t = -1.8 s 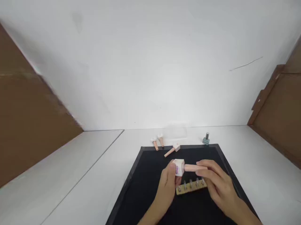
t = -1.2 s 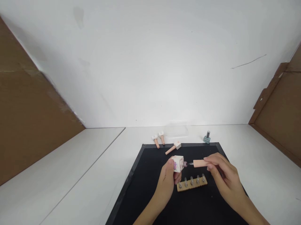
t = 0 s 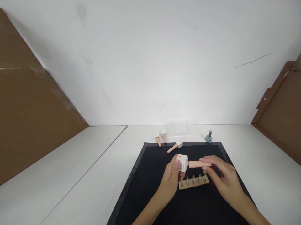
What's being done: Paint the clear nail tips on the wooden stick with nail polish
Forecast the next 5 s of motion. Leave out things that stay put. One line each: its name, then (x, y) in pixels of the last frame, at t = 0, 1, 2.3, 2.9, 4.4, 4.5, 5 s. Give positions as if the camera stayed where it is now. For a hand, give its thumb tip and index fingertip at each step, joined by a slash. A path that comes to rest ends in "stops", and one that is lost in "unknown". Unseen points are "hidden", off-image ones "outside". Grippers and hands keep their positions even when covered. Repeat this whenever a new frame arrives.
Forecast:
white polish bottle with purple label: (182, 163) (181, 163) (160, 143) hidden (148, 139) stops
peach polish brush cap: (199, 164) (197, 165) (169, 144) hidden (150, 146) stops
white square polish bottle: (179, 144) (179, 144) (179, 144) (179, 144) (184, 162) (184, 164) (179, 168)
peach polish brush cap: (172, 149) (172, 149) (172, 149) (172, 149) (191, 167) (191, 171) (188, 173)
left hand: (180, 158)/(183, 170) (180, 158)/(184, 168) (146, 143)/(151, 142) (135, 147)/(135, 146) (180, 164)/(183, 155) (181, 168)/(183, 156) (182, 167)/(183, 162)
right hand: (205, 163)/(200, 163) (200, 164)/(200, 171) (170, 142)/(170, 151) unknown

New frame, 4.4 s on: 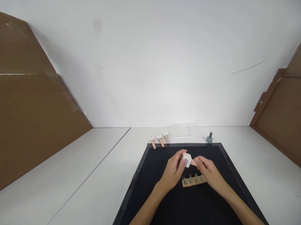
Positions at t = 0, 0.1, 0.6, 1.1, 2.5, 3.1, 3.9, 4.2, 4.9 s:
white square polish bottle: (187, 160) (187, 162) (183, 165) (185, 166) (185, 163) (187, 164) (183, 163) (183, 162) (180, 154)
peach polish brush cap: (194, 163) (194, 166) (191, 168) (195, 168) (201, 161) (203, 163) (207, 160) (208, 159) (212, 158)
left hand: (185, 159)/(188, 151) (186, 162)/(187, 152) (187, 160)/(187, 157) (190, 156)/(190, 161) (185, 157)/(188, 156) (187, 157)/(189, 157) (181, 155)/(185, 156) (179, 154)/(184, 156) (185, 155)/(181, 154)
right hand: (194, 157)/(198, 169) (194, 159)/(198, 174) (191, 165)/(194, 178) (198, 168)/(199, 179) (205, 163)/(201, 162) (207, 163)/(202, 159) (216, 160)/(209, 162) (217, 160)/(211, 163) (219, 159)/(216, 163)

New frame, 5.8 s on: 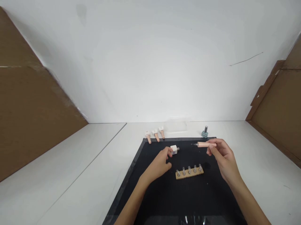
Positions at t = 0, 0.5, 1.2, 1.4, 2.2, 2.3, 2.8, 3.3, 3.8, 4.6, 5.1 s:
peach polish brush cap: (206, 144) (209, 146) (211, 145) (212, 145) (211, 148) (210, 147) (187, 143) (180, 143) (181, 140) stops
wooden stick with clear nail tips: (190, 173) (192, 174) (197, 180) (198, 180) (197, 172) (195, 170) (188, 166) (183, 162) (183, 162) stops
left hand: (166, 164)/(173, 154) (181, 189)/(181, 171) (189, 174)/(192, 154) (190, 173)/(194, 153) (193, 175)/(188, 167) (191, 172)/(183, 164) (181, 169)/(174, 161) (177, 171)/(169, 159) stops
right hand: (210, 144)/(208, 143) (212, 144)/(212, 143) (217, 142)/(218, 138) (217, 142)/(217, 138) (214, 143)/(211, 142) (214, 141)/(210, 141) (187, 135)/(189, 139) (180, 139)/(180, 139) (182, 138)/(180, 135) (181, 140)/(176, 137) (183, 139)/(178, 136)

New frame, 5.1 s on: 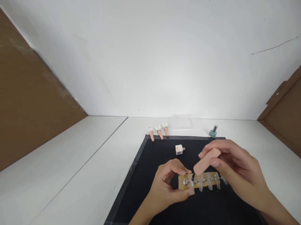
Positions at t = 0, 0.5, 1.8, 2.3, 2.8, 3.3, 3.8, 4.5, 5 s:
peach polish brush cap: (207, 161) (209, 161) (207, 172) (213, 161) (208, 168) (209, 175) (210, 163) (214, 152) (209, 152)
wooden stick with clear nail tips: (200, 181) (200, 179) (201, 175) (201, 177) (202, 176) (201, 175) (200, 178) (202, 184) (208, 193)
left hand: (194, 192)/(185, 178) (195, 191)/(184, 180) (197, 186)/(187, 178) (196, 188)/(187, 180) (197, 186)/(189, 179) (198, 186)/(188, 178) (196, 186)/(188, 180) (198, 195)/(186, 182) (193, 194)/(183, 177)
right hand: (208, 158)/(204, 155) (211, 159)/(207, 156) (205, 170)/(200, 166) (211, 158)/(210, 155) (205, 168)/(206, 168) (204, 174)/(205, 172) (207, 162)/(209, 162) (216, 146)/(214, 145) (208, 143)/(208, 145)

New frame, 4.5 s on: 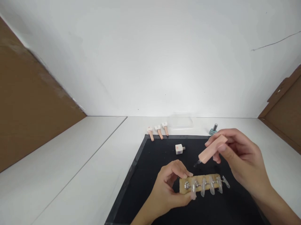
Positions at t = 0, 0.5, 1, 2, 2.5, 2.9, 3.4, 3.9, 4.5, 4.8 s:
peach polish brush cap: (213, 149) (207, 150) (209, 156) (203, 163) (197, 169) (199, 166) (200, 162) (213, 159) (209, 171) (209, 163)
wooden stick with clear nail tips: (201, 184) (207, 193) (210, 203) (207, 207) (207, 204) (206, 202) (205, 208) (203, 189) (202, 179) (202, 184)
left hand: (197, 196)/(184, 181) (191, 195)/(181, 177) (188, 199)/(179, 177) (186, 204)/(180, 177) (185, 199)/(180, 175) (185, 198)/(181, 174) (182, 206)/(180, 178) (195, 202)/(182, 182) (197, 191)/(184, 181) (199, 200)/(185, 187)
right hand: (214, 142)/(212, 142) (206, 140)/(206, 142) (211, 153)/(211, 153) (207, 161)/(208, 170) (210, 165)/(208, 181) (206, 166)/(206, 178) (207, 162)/(207, 174) (216, 157)/(220, 142) (214, 167)/(212, 168) (213, 161)/(215, 163)

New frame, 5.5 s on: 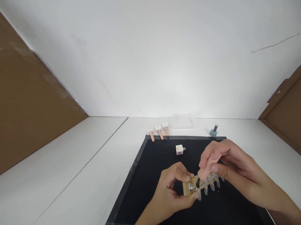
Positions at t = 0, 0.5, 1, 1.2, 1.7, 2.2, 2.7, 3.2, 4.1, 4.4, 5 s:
peach polish brush cap: (209, 166) (208, 173) (210, 172) (206, 177) (208, 171) (209, 163) (211, 176) (207, 178) (204, 170) (206, 170) (208, 164)
wooden stick with clear nail tips: (202, 182) (202, 179) (202, 186) (204, 183) (201, 182) (200, 183) (202, 183) (207, 189) (211, 197) (211, 198) (212, 200)
left hand: (199, 195)/(188, 186) (198, 190)/(189, 183) (197, 200)/(185, 187) (198, 196)/(186, 184) (198, 194)/(186, 184) (198, 193)/(187, 187) (199, 194)/(187, 186) (202, 202)/(184, 188) (197, 209)/(180, 185) (195, 211)/(180, 186) (192, 211)/(181, 187)
right hand: (211, 163)/(212, 170) (210, 171)/(211, 179) (217, 166)/(219, 171) (211, 173)/(216, 180) (212, 169)/(213, 179) (211, 162)/(213, 170) (215, 171)/(218, 180) (214, 175)/(218, 184) (211, 165)/(216, 171) (211, 164)/(218, 170) (213, 160)/(221, 166)

